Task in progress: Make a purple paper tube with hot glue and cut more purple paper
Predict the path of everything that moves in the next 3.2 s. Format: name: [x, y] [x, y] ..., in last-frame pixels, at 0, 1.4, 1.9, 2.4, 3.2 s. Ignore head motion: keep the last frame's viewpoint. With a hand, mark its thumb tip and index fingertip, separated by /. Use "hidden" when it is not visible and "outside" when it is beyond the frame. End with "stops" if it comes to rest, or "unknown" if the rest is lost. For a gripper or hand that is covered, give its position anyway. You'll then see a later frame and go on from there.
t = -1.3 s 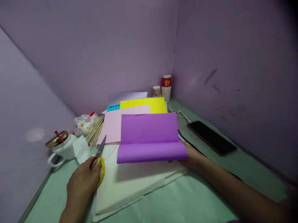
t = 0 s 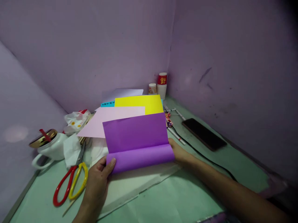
purple paper sheet: [138, 143] [143, 139] [143, 138] [141, 147] [139, 147]
left hand: [116, 157]/[116, 153] [72, 184]/[72, 181] [84, 165]/[77, 161] [125, 153]/[121, 145] [122, 153]/[119, 149]

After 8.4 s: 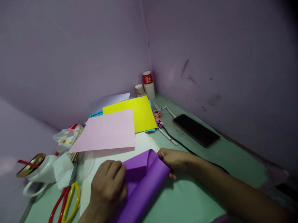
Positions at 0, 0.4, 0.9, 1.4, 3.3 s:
purple paper sheet: [139, 183] [143, 184] [136, 182] [132, 155] [139, 152]
left hand: [120, 174]/[127, 168] [137, 173]/[133, 179] [128, 164]/[124, 166] [125, 195]/[123, 173] [137, 178]/[141, 160]
right hand: [164, 172]/[161, 175] [165, 175]/[162, 178] [166, 173]/[161, 177] [156, 165]/[151, 165] [160, 165]/[159, 164]

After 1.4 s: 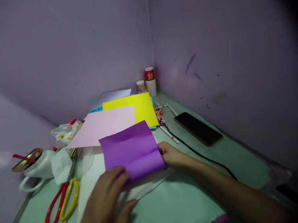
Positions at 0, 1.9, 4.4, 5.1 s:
purple paper sheet: [133, 152] [140, 149] [133, 158] [125, 156]
left hand: [125, 192]/[123, 170] [137, 175]/[142, 158] [97, 192]/[100, 201] [99, 181]/[104, 184]
right hand: [157, 162]/[152, 162] [161, 162]/[160, 161] [159, 157]/[163, 160] [150, 166]/[146, 163]

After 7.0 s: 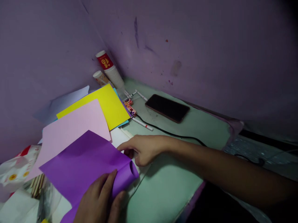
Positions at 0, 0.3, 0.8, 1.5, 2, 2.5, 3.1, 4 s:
purple paper sheet: [88, 169] [92, 167] [94, 167] [98, 167] [98, 168] [98, 167] [99, 166] [92, 171]
left hand: [121, 195]/[117, 173] [119, 191]/[116, 168] [120, 187]/[117, 162] [76, 208]/[83, 192] [81, 208]/[84, 190] [82, 215]/[84, 198] [74, 199]/[80, 216] [38, 218]/[53, 204]
right hand: [136, 162]/[113, 156] [133, 163]/[118, 160] [130, 161]/[127, 160] [130, 160]/[125, 162] [132, 156]/[128, 160] [131, 156]/[128, 159] [128, 155]/[125, 158] [127, 155]/[124, 158]

